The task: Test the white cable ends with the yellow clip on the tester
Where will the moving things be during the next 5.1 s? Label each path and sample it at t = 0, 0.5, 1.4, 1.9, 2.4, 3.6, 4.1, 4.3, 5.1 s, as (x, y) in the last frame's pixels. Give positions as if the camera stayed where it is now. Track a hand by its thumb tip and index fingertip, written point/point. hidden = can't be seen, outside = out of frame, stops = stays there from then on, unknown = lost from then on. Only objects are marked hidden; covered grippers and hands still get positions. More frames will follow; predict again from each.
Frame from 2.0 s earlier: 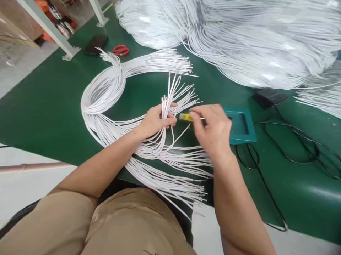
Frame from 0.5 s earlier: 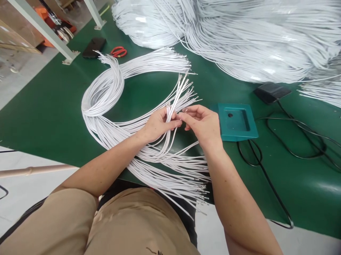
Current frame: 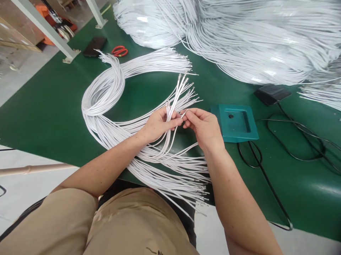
bunch of white cables: (170, 113) (170, 114) (171, 114) (168, 112) (170, 114) (168, 114) (166, 113) (161, 110) (170, 114)
left hand: (184, 121)/(172, 119) (183, 122)/(173, 122) (183, 122)/(184, 111) (180, 120)/(180, 110) (179, 122)/(180, 112) (180, 120)/(185, 110) (180, 118)/(181, 114) (175, 110)/(175, 110) (183, 125)/(172, 118)
right hand: (185, 112)/(183, 115) (184, 114)/(182, 113) (185, 115)/(182, 121) (197, 116)/(195, 119) (200, 115)/(196, 117) (172, 129)/(173, 138) (174, 128)/(177, 137) (175, 126)/(178, 134) (184, 112)/(185, 119)

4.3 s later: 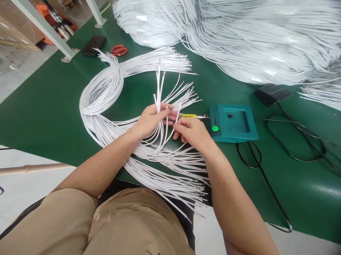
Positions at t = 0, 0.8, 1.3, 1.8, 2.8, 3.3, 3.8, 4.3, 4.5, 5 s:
bunch of white cables: (159, 110) (168, 114) (167, 114) (168, 115) (168, 114) (165, 114) (168, 114) (164, 114) (163, 113) (166, 112)
left hand: (173, 109)/(173, 110) (181, 125)/(170, 118) (183, 122)/(169, 118) (181, 124)/(169, 120) (180, 122)/(182, 110) (178, 121)/(179, 109) (178, 123)/(178, 112) (176, 122)/(176, 110) (177, 120)/(177, 110) (179, 117)/(184, 115)
right hand: (174, 126)/(176, 134) (183, 111)/(184, 118) (183, 109)/(179, 111) (185, 106)/(182, 119) (182, 111)/(180, 116) (196, 115)/(193, 117) (197, 115)/(193, 117) (211, 109)/(211, 101) (195, 111)/(193, 108) (168, 128)/(170, 138)

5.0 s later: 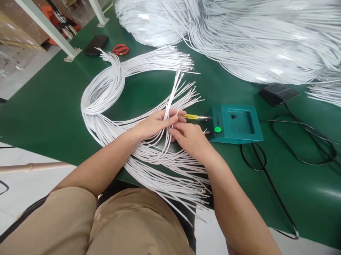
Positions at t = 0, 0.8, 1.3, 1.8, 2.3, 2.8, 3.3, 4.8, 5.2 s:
left hand: (180, 117)/(185, 115) (182, 127)/(173, 118) (181, 126)/(171, 118) (182, 126)/(172, 118) (181, 126)/(173, 120) (181, 125)/(185, 113) (181, 124)/(183, 111) (181, 125)/(182, 112) (180, 123)/(180, 112)
right hand: (170, 128)/(171, 138) (183, 112)/(185, 118) (185, 113)/(186, 118) (183, 114)/(183, 119) (182, 116)/(180, 112) (183, 116)/(183, 116) (186, 114)/(184, 115) (185, 115)/(184, 117) (187, 116)/(185, 119)

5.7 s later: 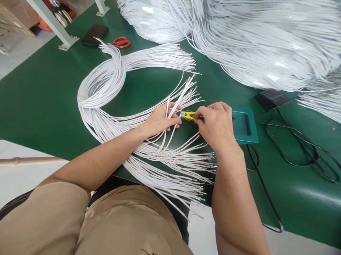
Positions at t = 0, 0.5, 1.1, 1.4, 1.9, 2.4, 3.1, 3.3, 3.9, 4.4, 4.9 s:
bunch of white cables: (170, 113) (170, 113) (165, 110) (166, 110) (161, 107) (167, 108) (172, 112) stops
left hand: (180, 121)/(180, 110) (179, 123)/(179, 111) (179, 119)/(179, 107) (181, 118)/(177, 114) (178, 107)/(182, 104) (181, 116)/(170, 112) (184, 122)/(173, 117) (184, 122)/(172, 116) (182, 122)/(171, 117) (183, 119)/(169, 114) (184, 121)/(173, 116)
right hand: (201, 117)/(196, 119) (200, 114)/(197, 117) (203, 110)/(199, 106) (166, 135)/(165, 139) (172, 133)/(174, 142) (175, 126)/(177, 137) (187, 112)/(187, 120) (186, 113)/(184, 113) (187, 114)/(187, 112) (185, 116)/(185, 118) (187, 113)/(184, 113)

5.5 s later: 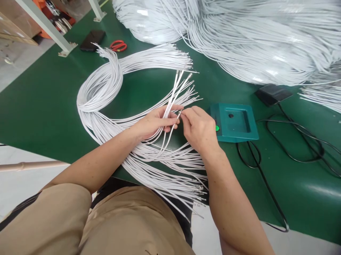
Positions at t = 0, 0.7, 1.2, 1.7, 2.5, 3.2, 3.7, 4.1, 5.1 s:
left hand: (180, 121)/(183, 109) (177, 120)/(178, 110) (175, 120)/(178, 111) (175, 121)/(177, 111) (177, 115)/(182, 105) (181, 123)/(172, 115) (182, 119)/(169, 114) (185, 121)/(170, 118) (180, 118)/(181, 110)
right hand: (185, 113)/(181, 120) (202, 115)/(194, 118) (202, 115)/(193, 118) (213, 108)/(217, 99) (168, 130)/(169, 140) (176, 112)/(182, 116) (182, 112)/(183, 116) (187, 108)/(181, 110) (184, 113)/(180, 120)

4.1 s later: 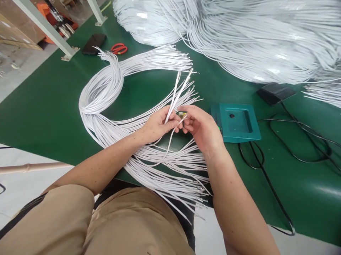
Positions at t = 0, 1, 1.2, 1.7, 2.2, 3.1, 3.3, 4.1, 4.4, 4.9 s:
left hand: (185, 122)/(170, 119) (180, 119)/(181, 110) (179, 119)/(179, 110) (177, 120)/(178, 110) (177, 121)/(179, 111) (178, 115)/(180, 107) (179, 116)/(181, 104) (182, 119)/(182, 109) (179, 119)/(181, 109) (178, 121)/(180, 111)
right hand: (186, 109)/(180, 111) (184, 113)/(180, 121) (186, 114)/(183, 113) (201, 116)/(194, 119) (211, 109)/(211, 102) (175, 125)/(171, 129) (185, 116)/(180, 119) (188, 114)/(185, 118) (198, 116)/(193, 118) (200, 115)/(194, 117)

